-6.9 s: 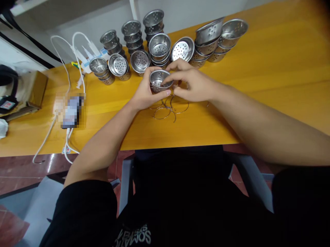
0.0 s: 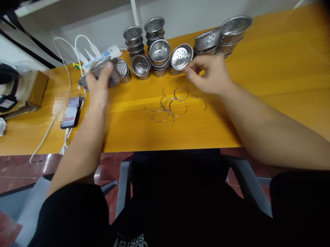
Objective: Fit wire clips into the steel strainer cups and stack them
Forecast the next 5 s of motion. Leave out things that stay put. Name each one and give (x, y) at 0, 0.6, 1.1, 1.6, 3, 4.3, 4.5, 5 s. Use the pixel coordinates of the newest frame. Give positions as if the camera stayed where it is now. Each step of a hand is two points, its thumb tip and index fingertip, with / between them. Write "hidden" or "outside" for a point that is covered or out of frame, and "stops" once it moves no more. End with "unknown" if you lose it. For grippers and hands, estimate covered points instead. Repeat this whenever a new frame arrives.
steel strainer cup: (102, 70) (133, 81) (129, 80) (143, 77) (163, 84) (166, 85) (162, 85) (166, 86)
curved wire clip: hidden hidden (175, 100) (177, 89) (171, 72) (168, 80) (165, 81) (167, 84)
left hand: (114, 68)/(109, 65) (144, 86)/(132, 75) (139, 89)/(128, 74) (152, 98)/(139, 63) (172, 94)/(162, 73) (176, 97)/(165, 75) (172, 94)/(164, 77) (172, 97)/(167, 76)
right hand: (177, 73)/(185, 77) (174, 89)/(179, 88) (178, 97)/(177, 99) (177, 90)/(181, 89) (167, 74)/(169, 76) (160, 84)/(159, 73) (162, 82)/(158, 79) (170, 87)/(174, 86)

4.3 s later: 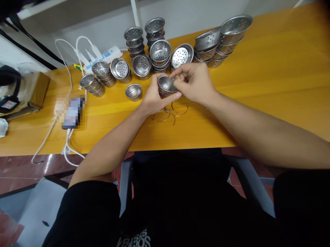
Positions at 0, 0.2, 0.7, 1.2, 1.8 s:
left hand: (177, 97)/(166, 74) (173, 94)/(164, 77) (173, 97)/(167, 76) (175, 97)/(168, 77) (171, 92)/(162, 69)
right hand: (161, 84)/(160, 73) (163, 82)/(159, 79) (172, 87)/(175, 85) (168, 92)/(175, 86) (173, 91)/(164, 86)

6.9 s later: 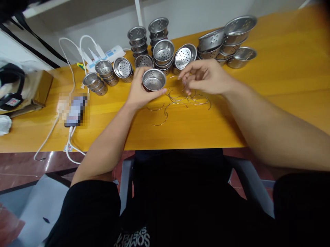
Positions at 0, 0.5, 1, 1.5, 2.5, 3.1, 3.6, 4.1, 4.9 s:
steel strainer cup: (154, 80) (153, 80) (162, 82) (165, 84) (164, 85) (166, 85) (164, 83) (165, 84) (218, 59)
curved wire clip: (175, 78) (180, 69) (172, 72) (170, 77) (168, 84) (168, 85) (167, 82) (165, 85) hidden
left hand: (163, 95)/(153, 72) (163, 93)/(152, 68) (170, 91)/(161, 70) (176, 95)/(165, 73) (170, 94)/(167, 77) (172, 97)/(168, 76) (170, 92)/(165, 73) (172, 94)/(165, 73) (168, 92)/(166, 74)
right hand: (177, 90)/(181, 80) (177, 74)/(180, 71) (168, 78)/(171, 76) (166, 79)/(165, 74) (172, 91)/(172, 84) (166, 95)/(175, 87) (169, 87)/(171, 84) (168, 99)/(165, 91) unknown

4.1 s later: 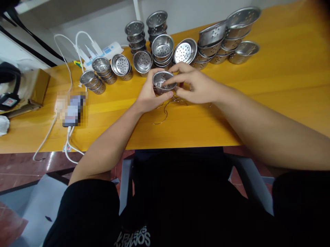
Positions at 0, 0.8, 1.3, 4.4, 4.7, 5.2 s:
steel strainer cup: (164, 82) (221, 54) (259, 35) (256, 38) stops
nested steel strainer cups: (90, 80) (90, 80) (90, 80) (83, 69) (80, 50) (146, 77)
left hand: (172, 91)/(164, 70) (168, 89)/(165, 71) (166, 93)/(166, 80) (110, 75)/(85, 65) (113, 53)/(67, 43) (156, 89)/(144, 70)

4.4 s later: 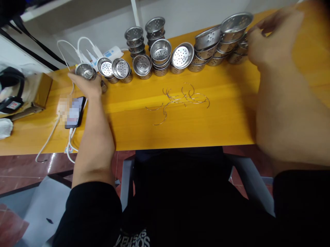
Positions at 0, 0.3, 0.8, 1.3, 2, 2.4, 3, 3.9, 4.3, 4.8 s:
nested steel strainer cups: (86, 73) (83, 55) (146, 80) (148, 83) (150, 82) (147, 81) (152, 79) (166, 90) (167, 89) (154, 81)
curved wire clip: hidden hidden hidden (171, 100) (172, 92) (179, 85) (180, 72) (176, 77) (173, 78) (176, 70)
left hand: (111, 77)/(87, 69) (114, 57)/(70, 49) (156, 91)/(144, 73) (159, 94)/(147, 76) (158, 97)/(152, 75) (156, 92)/(147, 73) (160, 93)/(152, 67) (171, 108)/(169, 78) (172, 107)/(170, 76) (167, 95)/(156, 71)
right hand: (253, 39)/(251, 33) (261, 35)/(268, 17) (184, 83)/(187, 82) (175, 99)/(175, 99) (175, 92)/(178, 92) (175, 89)/(180, 85) (175, 75)/(182, 75) (170, 82)/(175, 81) (165, 85)/(169, 83) (172, 73)/(180, 74)

